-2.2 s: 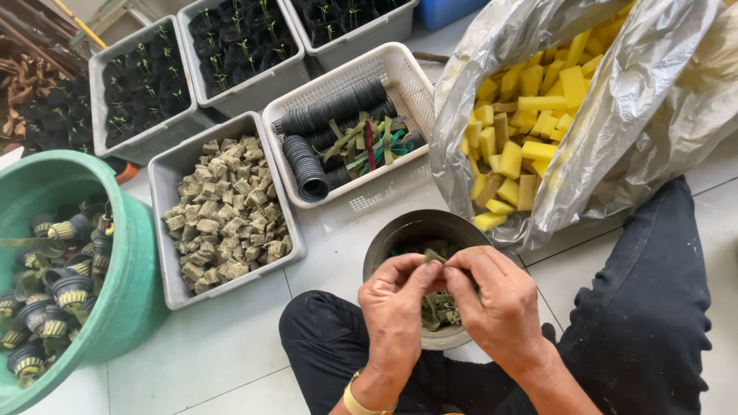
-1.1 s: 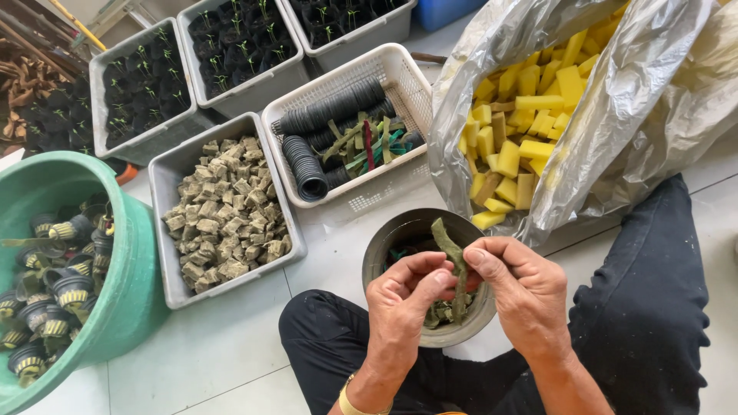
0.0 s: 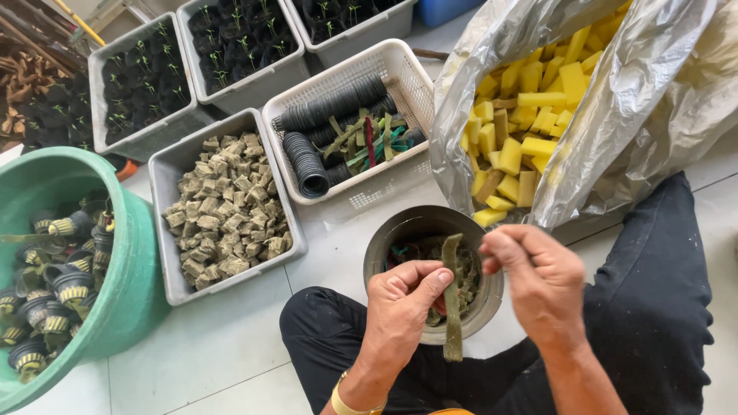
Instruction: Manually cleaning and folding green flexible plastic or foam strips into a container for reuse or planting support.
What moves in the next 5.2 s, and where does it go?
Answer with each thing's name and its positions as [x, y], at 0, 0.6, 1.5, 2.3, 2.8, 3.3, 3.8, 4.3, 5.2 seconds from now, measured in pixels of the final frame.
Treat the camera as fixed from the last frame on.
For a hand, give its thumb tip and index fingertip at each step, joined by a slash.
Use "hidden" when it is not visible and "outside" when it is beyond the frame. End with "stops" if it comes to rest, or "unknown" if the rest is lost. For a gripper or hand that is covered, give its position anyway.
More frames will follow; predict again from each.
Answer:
olive green fabric strip: [452, 294] [447, 297] [414, 274] [417, 261] [423, 265] [430, 260] [415, 254] [415, 256] [439, 289]
left hand: [445, 272]/[453, 270] [440, 278]/[443, 272] [400, 245]/[412, 246] [401, 244]/[408, 233] [411, 253]/[419, 245] [421, 257]/[424, 238] [405, 248]/[404, 244] [405, 247]/[406, 241] [435, 286]/[439, 268]
right hand: [490, 243]/[483, 243] [491, 245]/[489, 239] [472, 281]/[470, 285] [461, 280]/[460, 278] [455, 280]/[457, 274] [445, 274]/[448, 261] [440, 288]/[447, 278] [447, 286]/[453, 280] [473, 256]/[475, 248]

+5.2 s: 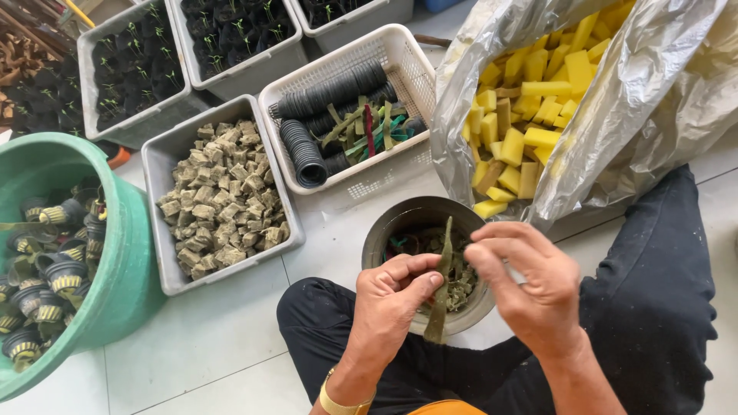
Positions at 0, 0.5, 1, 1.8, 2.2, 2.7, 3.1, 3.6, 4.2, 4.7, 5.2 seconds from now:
olive green fabric strip: [442, 280] [422, 251] [434, 249] [408, 243] [429, 248] [426, 254] [429, 253] [414, 248] [400, 242] [428, 252] [425, 250]
left hand: [438, 276]/[442, 258] [413, 252]/[410, 229] [429, 255]/[439, 247] [409, 253]/[417, 242] [428, 260]/[436, 248] [429, 260]/[428, 246] [436, 260]/[439, 247] [420, 252]/[423, 243] [408, 245]/[406, 235] [435, 257]/[436, 249] [438, 260]/[435, 246]
right hand: [478, 247]/[479, 238] [490, 245]/[484, 244] [461, 265]/[460, 252] [499, 237]/[494, 232] [455, 251]/[463, 244] [458, 252]/[464, 246] [466, 257]/[468, 236] [492, 243]/[492, 228] [480, 254]/[482, 240] [465, 249]/[470, 245] [458, 259]/[459, 245]

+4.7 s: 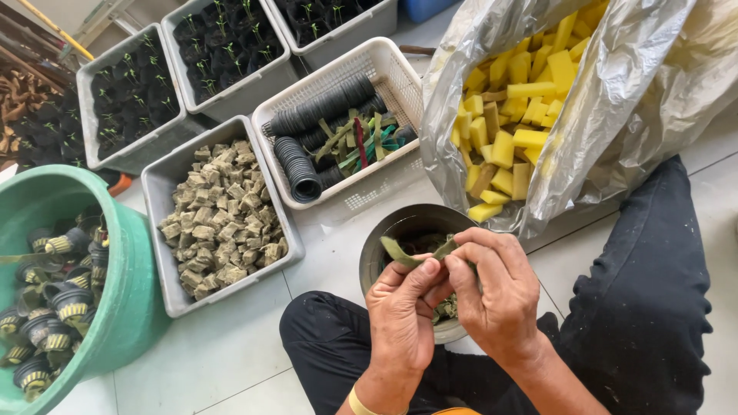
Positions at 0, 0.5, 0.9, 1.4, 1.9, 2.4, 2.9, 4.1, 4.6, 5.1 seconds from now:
olive green fabric strip: [417, 259] [415, 258] [447, 245] [418, 246] [444, 244] [444, 284] [428, 260] [432, 268] [431, 261] [416, 258]
left hand: [426, 264]/[427, 256] [428, 267]/[425, 254] [436, 264]/[446, 256] [412, 253]/[416, 247] [438, 272]/[437, 253] [426, 268]/[427, 259] [409, 254]/[416, 248] [409, 257]/[414, 254] [420, 266]/[424, 258] [384, 251]/[388, 240]
right hand: [452, 255]/[456, 251] [447, 265]/[447, 252] [468, 250]/[467, 244] [470, 251]/[467, 242] [457, 267]/[456, 262] [480, 274]/[474, 275] [459, 262]/[459, 245] [457, 267]/[460, 263] [441, 269]/[446, 262] [442, 275]/[446, 255]

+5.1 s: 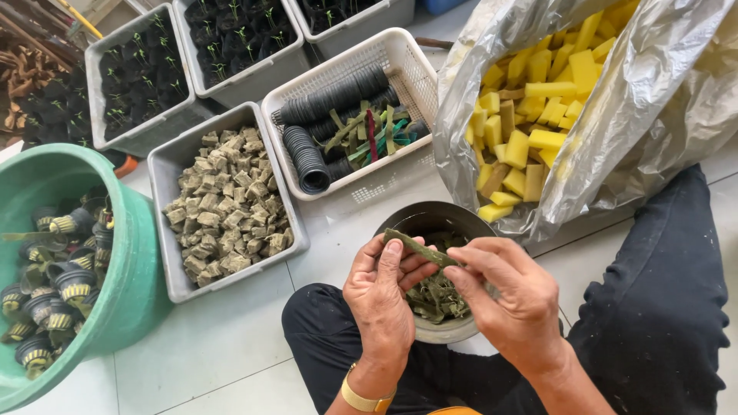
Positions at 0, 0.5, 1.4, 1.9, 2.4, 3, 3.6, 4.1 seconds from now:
olive green fabric strip: [424, 251] [432, 263] [439, 251] [444, 262] [444, 256] [434, 259] [436, 253] [425, 264]
left hand: [391, 243]/[396, 232] [440, 268]/[437, 255] [423, 260]/[425, 251] [432, 264]/[442, 256] [436, 264]/[442, 253] [434, 267]/[435, 255] [430, 259]/[435, 252] [414, 265]/[420, 263]
right hand: [451, 270]/[455, 249] [449, 263]/[452, 257] [480, 246]/[485, 245] [477, 244]/[479, 242] [455, 261]/[459, 251] [454, 261]/[458, 255] [450, 260]/[451, 249] [465, 258]/[468, 236]

